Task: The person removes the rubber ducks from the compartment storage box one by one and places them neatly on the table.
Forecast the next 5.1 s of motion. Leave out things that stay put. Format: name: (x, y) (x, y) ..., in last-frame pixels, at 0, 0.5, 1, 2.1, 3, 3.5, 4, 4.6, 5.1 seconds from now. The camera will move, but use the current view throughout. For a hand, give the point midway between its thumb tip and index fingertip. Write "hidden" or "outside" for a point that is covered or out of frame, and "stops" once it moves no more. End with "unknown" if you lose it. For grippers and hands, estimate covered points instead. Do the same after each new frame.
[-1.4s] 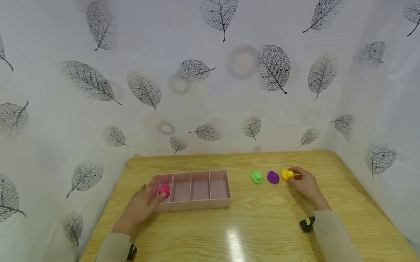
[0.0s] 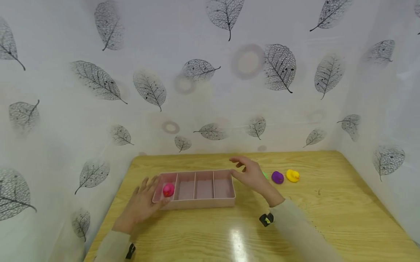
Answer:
right hand: (230, 166) (203, 175) (181, 183) (166, 188) (165, 193) (165, 192) (164, 191) (163, 189) (161, 187)

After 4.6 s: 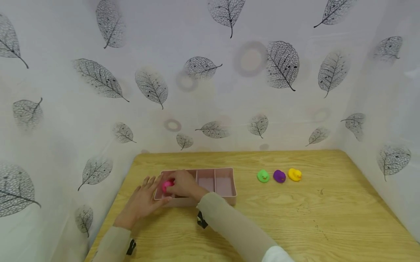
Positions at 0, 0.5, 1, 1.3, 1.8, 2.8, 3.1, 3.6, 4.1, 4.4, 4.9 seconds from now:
pink rubber duck: (167, 186) (166, 184) (171, 177) (178, 175) (187, 173) (212, 167) (223, 164) (237, 162) (255, 159) (264, 160) (282, 160)
right hand: (164, 187) (163, 185) (167, 183) (172, 181) (181, 177) (207, 171) (220, 167) (235, 163) (254, 160) (264, 159) (281, 160)

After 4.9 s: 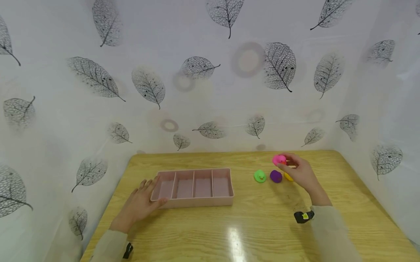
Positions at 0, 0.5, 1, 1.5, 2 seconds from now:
pink rubber duck: (279, 160) (292, 161) (301, 164) (304, 167) (305, 171)
right hand: (278, 160) (291, 161) (301, 164) (305, 166) (305, 171)

